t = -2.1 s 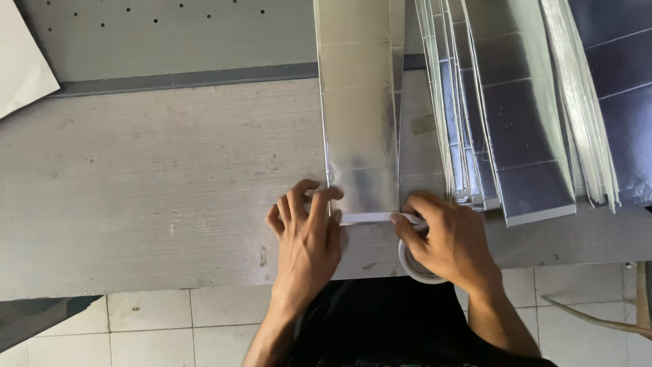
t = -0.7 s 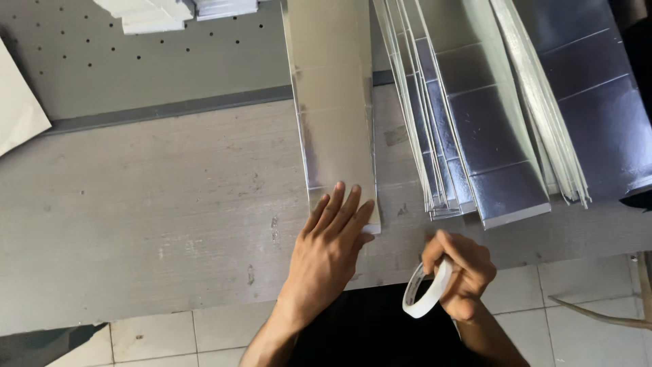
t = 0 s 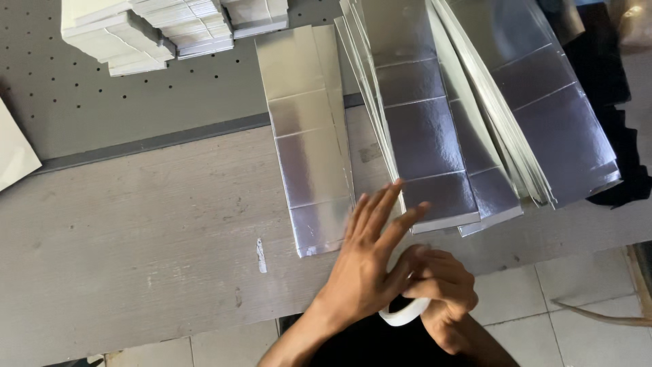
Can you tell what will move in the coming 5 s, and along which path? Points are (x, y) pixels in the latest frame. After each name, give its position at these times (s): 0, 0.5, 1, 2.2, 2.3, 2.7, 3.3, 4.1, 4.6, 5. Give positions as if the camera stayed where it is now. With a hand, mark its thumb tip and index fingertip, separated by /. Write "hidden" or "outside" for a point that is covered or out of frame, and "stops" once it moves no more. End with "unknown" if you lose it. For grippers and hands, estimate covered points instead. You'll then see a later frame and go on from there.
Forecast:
roll of white tape: (405, 304) (350, 285) (333, 288) (376, 270) (377, 273) (389, 269) (389, 262) (388, 260) (387, 263) (385, 272)
left hand: (421, 249)/(423, 205) (292, 260)/(299, 234) (288, 270)/(296, 237) (290, 259)/(297, 239) (291, 256)/(297, 238) (294, 256)/(301, 235) (299, 262)/(301, 237) (331, 249)/(303, 233) (300, 251)/(300, 237) (345, 242)/(343, 198)
right hand: (454, 345)/(403, 294) (330, 255)/(337, 263) (302, 252)/(312, 255) (350, 254)/(361, 248) (350, 252)/(360, 247) (373, 256)/(371, 242) (348, 247)/(367, 245) (347, 247)/(368, 243) (351, 243)/(366, 243) (366, 243)/(366, 242)

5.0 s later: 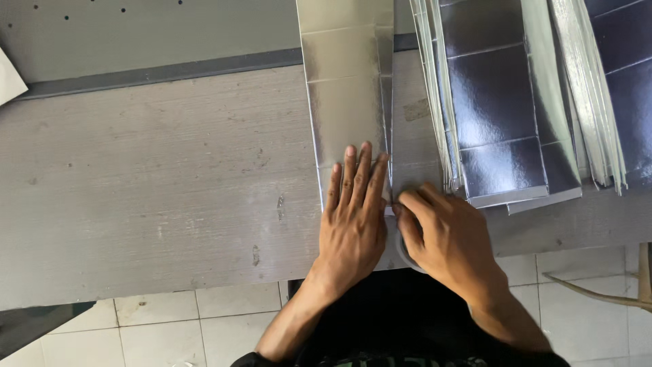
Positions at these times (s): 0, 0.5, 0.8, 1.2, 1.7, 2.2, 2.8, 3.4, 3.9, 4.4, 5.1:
roll of white tape: (420, 245) (442, 240) (440, 241) (417, 294) (428, 260) (443, 282) (433, 285) (415, 268) (371, 249) (368, 253) (376, 253)
creased silver card strip: (344, 79) (344, 79) (344, 79) (344, 79) (340, 80) (372, 63) (478, 43) stops
left hand: (378, 208)/(385, 158) (385, 203)/(385, 157) (389, 202)/(386, 156) (391, 196)/(386, 154) (374, 217)/(384, 175) (384, 217)/(399, 165) (441, 208)/(446, 164) (337, 218)/(350, 182) (309, 232)/(328, 193) (308, 225)/(329, 197) (325, 216)/(330, 198)
right hand: (401, 211)/(400, 210) (413, 216)/(421, 214) (410, 209)/(421, 215) (384, 276)/(411, 292) (426, 220)/(423, 232) (475, 265)/(461, 266) (465, 288)/(450, 280) (400, 243)/(390, 208) (347, 215)/(356, 221) (341, 208)/(344, 213) (337, 211)/(348, 206)

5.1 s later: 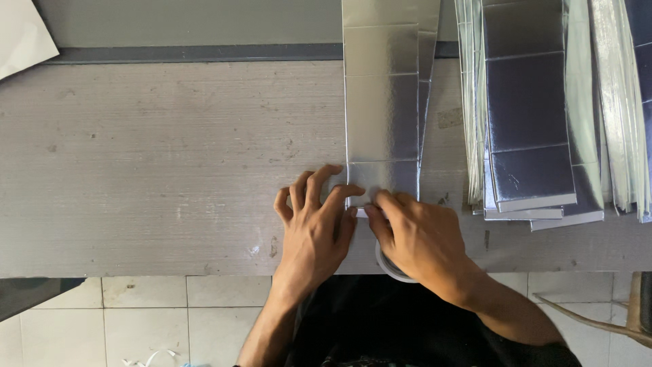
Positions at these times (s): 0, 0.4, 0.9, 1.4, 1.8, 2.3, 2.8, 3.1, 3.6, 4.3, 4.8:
roll of white tape: (401, 255) (444, 252) (451, 248) (448, 250) (446, 251) (434, 256) (454, 269) (454, 264) (445, 300) (455, 267) (472, 252)
creased silver card strip: (382, 75) (382, 75) (382, 75) (382, 75) (382, 75) (382, 75) (382, 75) (382, 75) (382, 75) (396, 61) (420, 83)
left hand: (353, 213)/(361, 196) (354, 215)/(362, 196) (354, 212)/(363, 194) (354, 211)/(363, 193) (373, 203)/(369, 190) (386, 207)/(405, 172) (401, 207)/(412, 164) (405, 206)/(413, 163) (418, 213)/(412, 164) (435, 224)/(441, 197) (466, 258)/(478, 233)
right hand: (366, 209)/(376, 206) (412, 219)/(423, 214) (417, 214)/(444, 216) (413, 209)/(440, 212) (411, 209)/(442, 213) (414, 212)/(420, 216) (415, 214)/(436, 214) (422, 220)/(435, 228) (419, 298)/(436, 298) (452, 250)/(462, 237) (488, 232)/(524, 228)

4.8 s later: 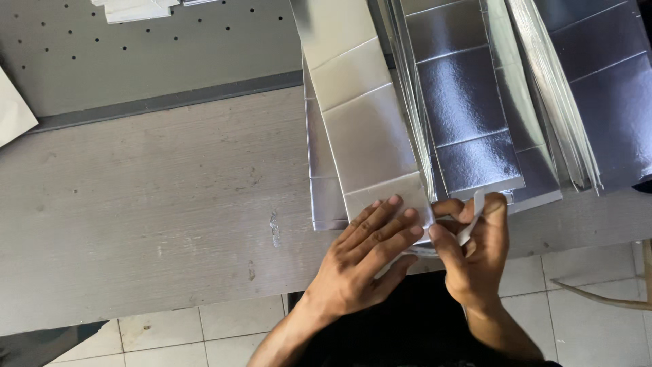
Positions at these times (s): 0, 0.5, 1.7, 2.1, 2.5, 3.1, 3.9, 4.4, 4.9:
roll of white tape: (423, 250) (526, 227) (384, 287) (386, 287) (387, 287) (425, 273) (437, 271) (436, 272) (421, 270)
creased silver card strip: (358, 99) (450, 58) stops
creased silver card strip: (322, 153) (339, 97) (324, 124) stops
left hand: (414, 257)/(416, 232) (340, 237)/(341, 210) (317, 246)/(332, 228) (313, 247)/(332, 229) (331, 248)/(332, 227) (333, 249)/(333, 228) (335, 247)/(336, 228) (363, 239)/(336, 223) (331, 230)/(324, 212)
right hand: (435, 228)/(465, 220) (544, 193)/(594, 190) (352, 246)/(359, 253) (354, 244)/(361, 250) (356, 244)/(362, 249) (384, 259)/(396, 232) (395, 244)/(427, 246) (393, 244)/(423, 244) (374, 237)/(401, 239)

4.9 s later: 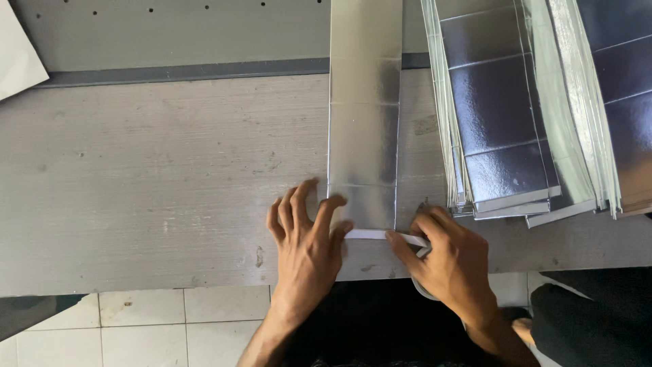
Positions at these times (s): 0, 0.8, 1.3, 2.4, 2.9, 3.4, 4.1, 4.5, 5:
roll of white tape: (434, 272) (436, 304) (462, 291) (511, 305) (524, 260) (379, 152) (534, 113) stops
creased silver card strip: (365, 103) (365, 103) (374, 130) (541, 68) (535, 67) (535, 67) hidden hidden hidden
stack of silver card strips: (496, 70) (496, 70) (496, 70) (496, 70) (496, 70) (496, 70) (498, 84) (487, 86) (467, 146)
left hand: (347, 223)/(343, 203) (392, 223)/(390, 177) (366, 297)/(390, 229) (531, 198)/(525, 196) (497, 324)/(497, 242) (307, 122)/(314, 115) outside outside outside
right hand: (389, 234)/(416, 239) (432, 319)/(454, 321) (472, 252)/(457, 255) (548, 322)/(504, 272) (575, 309)/(598, 201) (588, 265)/(647, 228) (557, 241)/(610, 211) (567, 261)/(578, 206) (540, 300)/(560, 272)

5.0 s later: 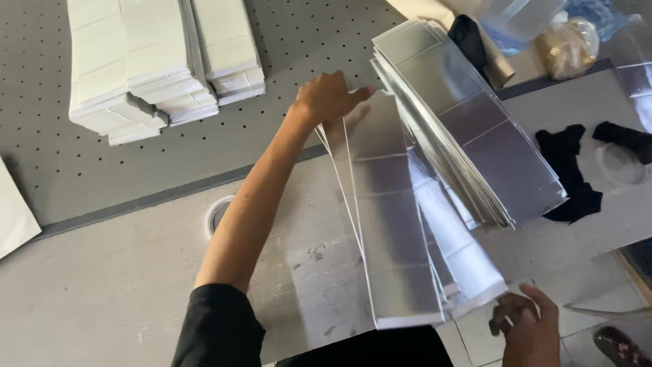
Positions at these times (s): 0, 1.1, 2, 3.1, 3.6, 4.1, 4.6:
roll of white tape: (226, 219) (138, 234) (107, 239) stops
stack of silver card strips: (398, 199) (394, 228) (307, 260) (277, 291) (276, 279) (267, 274) (268, 284)
left hand: (374, 88)/(338, 103) (176, 246)/(159, 230) (216, 249)/(190, 230) (174, 336)/(141, 287) (193, 320)/(162, 306) (169, 321)/(143, 311) (181, 335)/(114, 312)
right hand: (513, 323)/(523, 290) (474, 316)/(464, 299) (393, 304)/(398, 280) (386, 293)/(412, 223) (385, 273)/(396, 241) (376, 264)/(372, 241) (377, 271)/(403, 216)

